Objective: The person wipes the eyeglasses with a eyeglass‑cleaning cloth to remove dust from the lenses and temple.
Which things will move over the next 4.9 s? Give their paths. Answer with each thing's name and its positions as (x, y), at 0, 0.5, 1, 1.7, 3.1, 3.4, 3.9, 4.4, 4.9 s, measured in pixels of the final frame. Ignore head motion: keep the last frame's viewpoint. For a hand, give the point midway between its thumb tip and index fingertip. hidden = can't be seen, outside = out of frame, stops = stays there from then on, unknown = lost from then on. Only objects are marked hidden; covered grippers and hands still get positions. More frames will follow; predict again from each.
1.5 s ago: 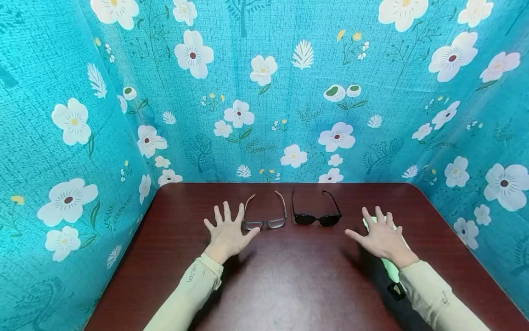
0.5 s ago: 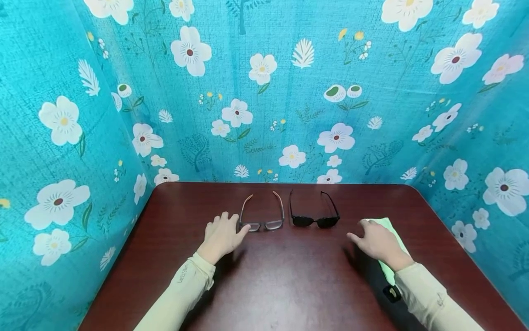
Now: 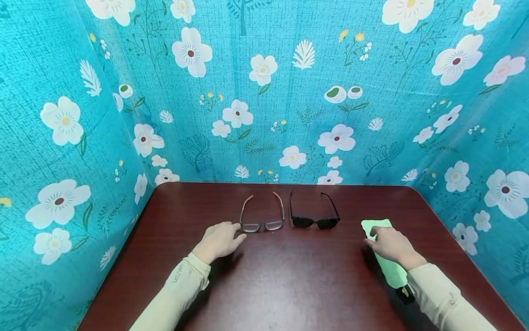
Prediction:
clear eyeglasses with brown temples: (263, 225) (263, 225) (263, 225) (263, 225) (263, 225) (263, 225) (264, 222) (264, 205) (273, 203)
light green cleaning cloth: (391, 255) (391, 255) (389, 253) (388, 252) (354, 243) (349, 242) (349, 242) (346, 244) (340, 242)
left hand: (247, 233) (249, 237) (248, 238) (245, 238) (247, 228) (247, 229) (248, 223) (248, 212) (253, 213)
right hand: (374, 241) (392, 231) (394, 234) (385, 231) (362, 224) (359, 223) (359, 223) (356, 226) (348, 224)

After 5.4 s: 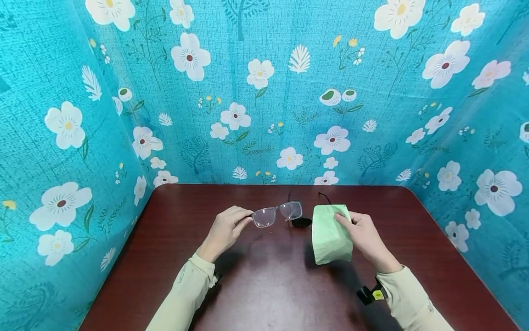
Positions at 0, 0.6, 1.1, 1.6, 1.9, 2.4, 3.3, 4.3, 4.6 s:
clear eyeglasses with brown temples: (278, 210) (286, 217) (292, 217) (290, 215) (292, 214) (288, 213) (294, 213) stops
light green cleaning cloth: (331, 234) (333, 231) (326, 235) (318, 237) (314, 240) (309, 238) (310, 230) (307, 225) (311, 229)
left hand: (258, 218) (265, 223) (272, 224) (270, 221) (271, 218) (267, 217) (273, 217) stops
right hand: (338, 218) (339, 218) (326, 224) (323, 223) (319, 224) (313, 225) (312, 226) (306, 231) (314, 230)

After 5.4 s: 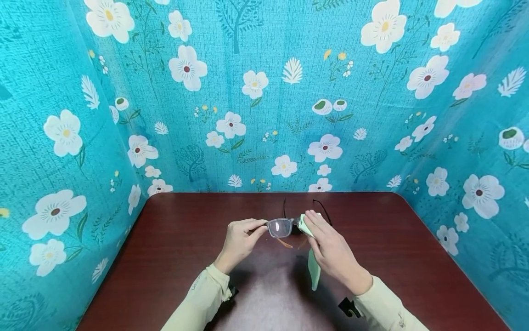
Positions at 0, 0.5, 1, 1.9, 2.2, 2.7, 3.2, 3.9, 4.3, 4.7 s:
light green cleaning cloth: (311, 240) (309, 233) (309, 230) (302, 231) (303, 231) (301, 230) (299, 230) stops
right hand: (309, 226) (304, 227) (302, 228) (300, 237) (300, 237) (297, 236) (294, 236) (291, 238) (289, 239) unknown

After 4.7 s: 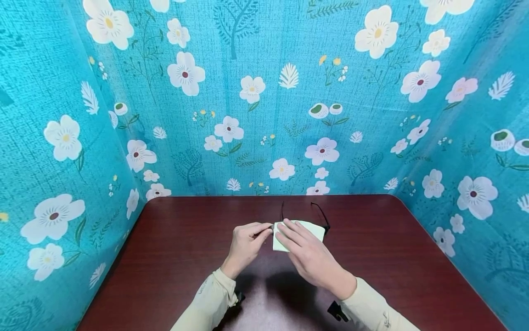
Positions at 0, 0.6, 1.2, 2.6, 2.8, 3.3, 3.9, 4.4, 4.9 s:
clear eyeglasses with brown temples: (294, 226) (293, 226) (290, 225) (282, 222) (281, 222) (287, 227) (287, 229) (286, 234) (288, 239)
light green cleaning cloth: (295, 235) (295, 237) (295, 238) (316, 255) (317, 256) (313, 253) (309, 251) (309, 246) (309, 239)
left hand: (277, 228) (275, 227) (271, 226) (261, 224) (261, 225) (266, 227) (264, 227) (264, 230) (266, 234)

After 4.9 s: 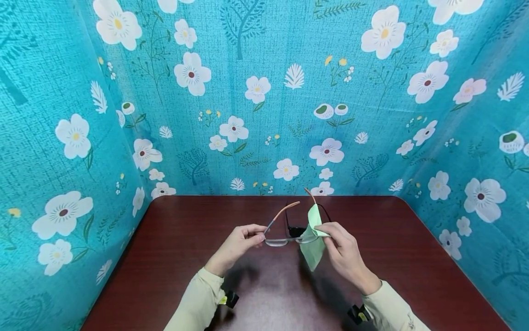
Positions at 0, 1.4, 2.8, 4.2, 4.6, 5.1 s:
clear eyeglasses with brown temples: (292, 239) (290, 236) (291, 240) (290, 250) stops
light green cleaning cloth: (313, 239) (311, 224) (312, 235) (316, 230) (323, 228) (330, 226)
left hand: (271, 234) (269, 232) (271, 229) (273, 242) stops
right hand: (324, 232) (323, 232) (323, 239) (330, 228) (335, 224) (339, 218)

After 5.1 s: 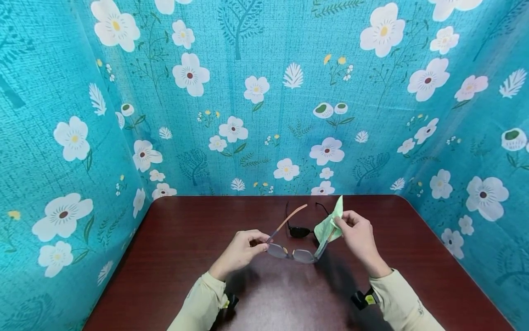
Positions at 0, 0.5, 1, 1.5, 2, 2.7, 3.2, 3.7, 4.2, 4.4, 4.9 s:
clear eyeglasses with brown temples: (290, 254) (290, 258) (288, 263) (283, 235) (281, 225) (286, 227) (290, 231) stops
light green cleaning cloth: (330, 226) (331, 228) (339, 221) (333, 220) (324, 243) (316, 242) (311, 243) (308, 246) stops
left hand: (275, 246) (277, 249) (274, 246) (263, 230) (261, 224) (268, 227) (271, 229) stops
right hand: (339, 218) (343, 216) (351, 210) (349, 212) (337, 218) (325, 224) (312, 229) (309, 231) (305, 232) (306, 233) (310, 232)

